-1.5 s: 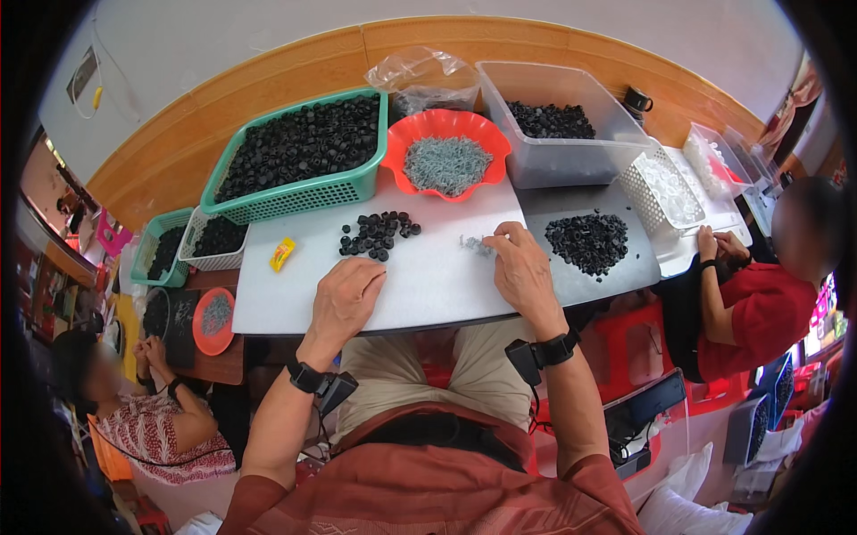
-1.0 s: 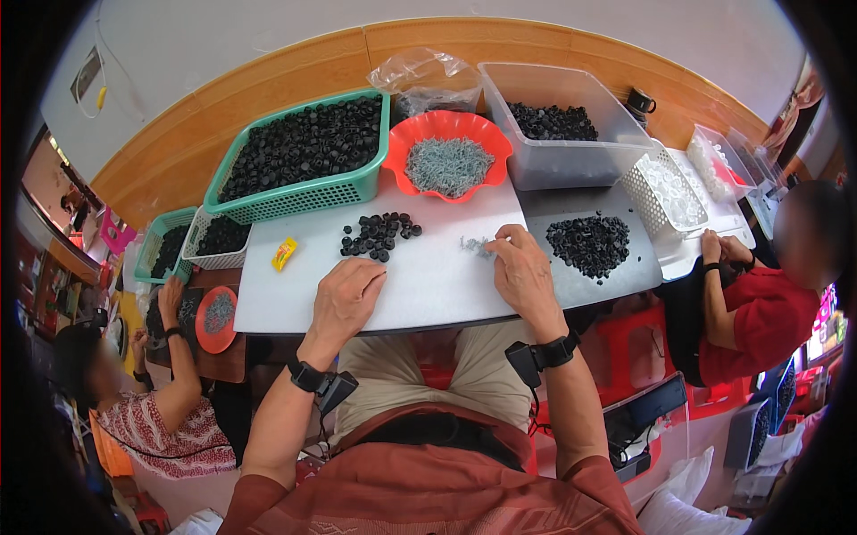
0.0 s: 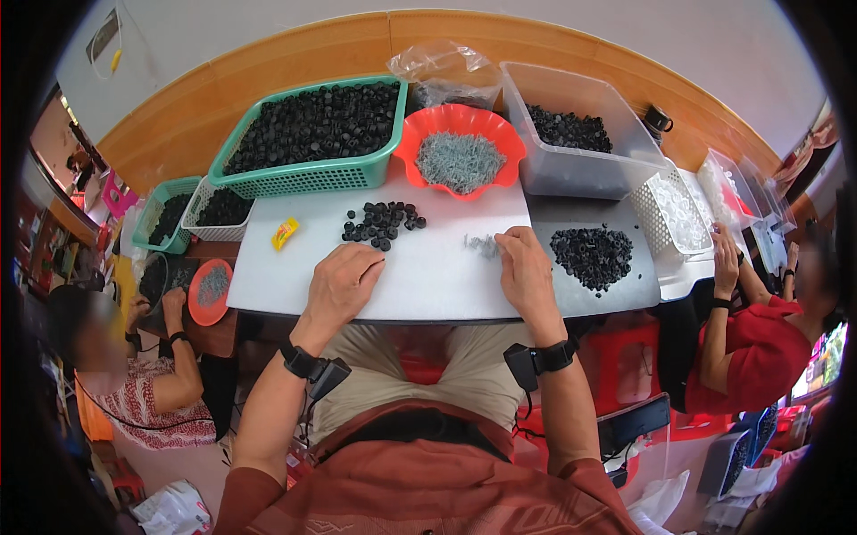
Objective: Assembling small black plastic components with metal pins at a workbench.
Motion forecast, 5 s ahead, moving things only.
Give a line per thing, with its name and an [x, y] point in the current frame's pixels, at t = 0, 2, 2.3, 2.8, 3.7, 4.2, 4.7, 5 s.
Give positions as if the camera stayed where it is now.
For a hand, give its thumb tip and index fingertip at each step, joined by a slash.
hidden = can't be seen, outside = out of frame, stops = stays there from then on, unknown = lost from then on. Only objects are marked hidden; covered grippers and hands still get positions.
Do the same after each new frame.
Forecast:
small black plastic cap: hidden hidden hidden hidden [373, 266] [377, 288] [396, 294] [405, 294]
small grey pin: hidden [506, 248] [505, 255] [493, 274] hidden hidden [411, 304] [415, 299]
left hand: [379, 266]/[378, 257] [381, 267]/[382, 258] [380, 267]/[381, 256] [377, 268]/[380, 255] [365, 270]/[367, 263] [376, 293]/[370, 281] [380, 289]/[391, 286] [387, 289]/[408, 284]
right hand: [505, 252]/[499, 238] [516, 255]/[517, 247] [514, 264]/[516, 256] [501, 281]/[502, 281] [607, 483]/[582, 485] [483, 363]/[480, 369] [413, 309]/[417, 300] [416, 306]/[421, 296]

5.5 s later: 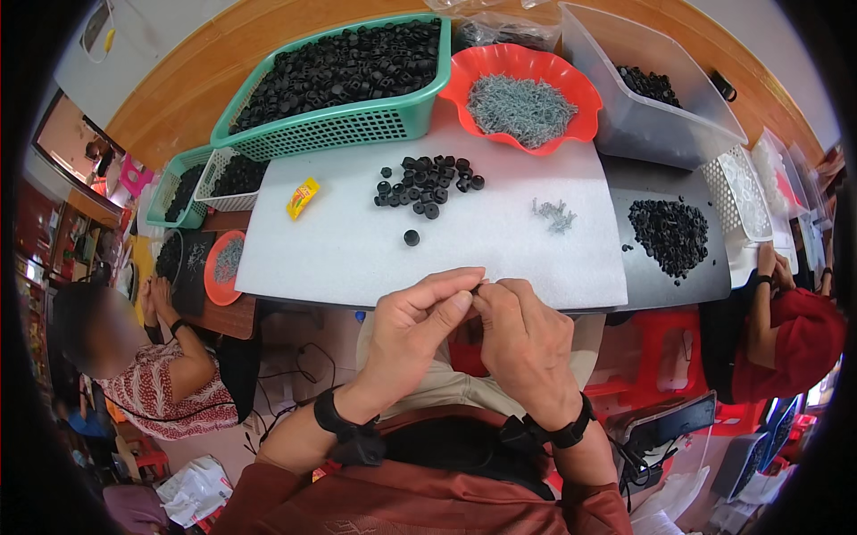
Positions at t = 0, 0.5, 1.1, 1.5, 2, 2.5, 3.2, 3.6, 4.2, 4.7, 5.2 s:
small black plastic cap: [475, 289] [482, 292] [491, 300] [496, 306] [494, 304] [493, 307] [504, 302] [510, 300] stops
small grey pin: [485, 280] [489, 286] [494, 294] [495, 299] [492, 296] [493, 295] [499, 293] stops
small black plastic cap: [411, 238] [411, 238] [411, 238] [411, 238] [411, 238] [411, 238] [411, 238] [411, 238] [415, 241] [422, 255] [425, 262]
left hand: [462, 297]/[477, 275] [465, 295]/[483, 277] [475, 306]/[489, 292] [477, 305]/[486, 300] [477, 301]/[490, 284] [475, 300]/[490, 289] [475, 299]/[484, 293] [451, 290]/[448, 266] [411, 253]/[407, 234] [418, 267]/[420, 247] [421, 276]/[422, 253]
right hand: [482, 301]/[486, 288] [485, 302]/[494, 292] [498, 309]/[502, 293] [488, 324]/[498, 289] [484, 323]/[492, 290] [486, 320]/[498, 298] [490, 310]/[500, 292] [500, 306]/[517, 289] [509, 306]/[524, 287] [506, 308]/[517, 289] [509, 311]/[519, 294]

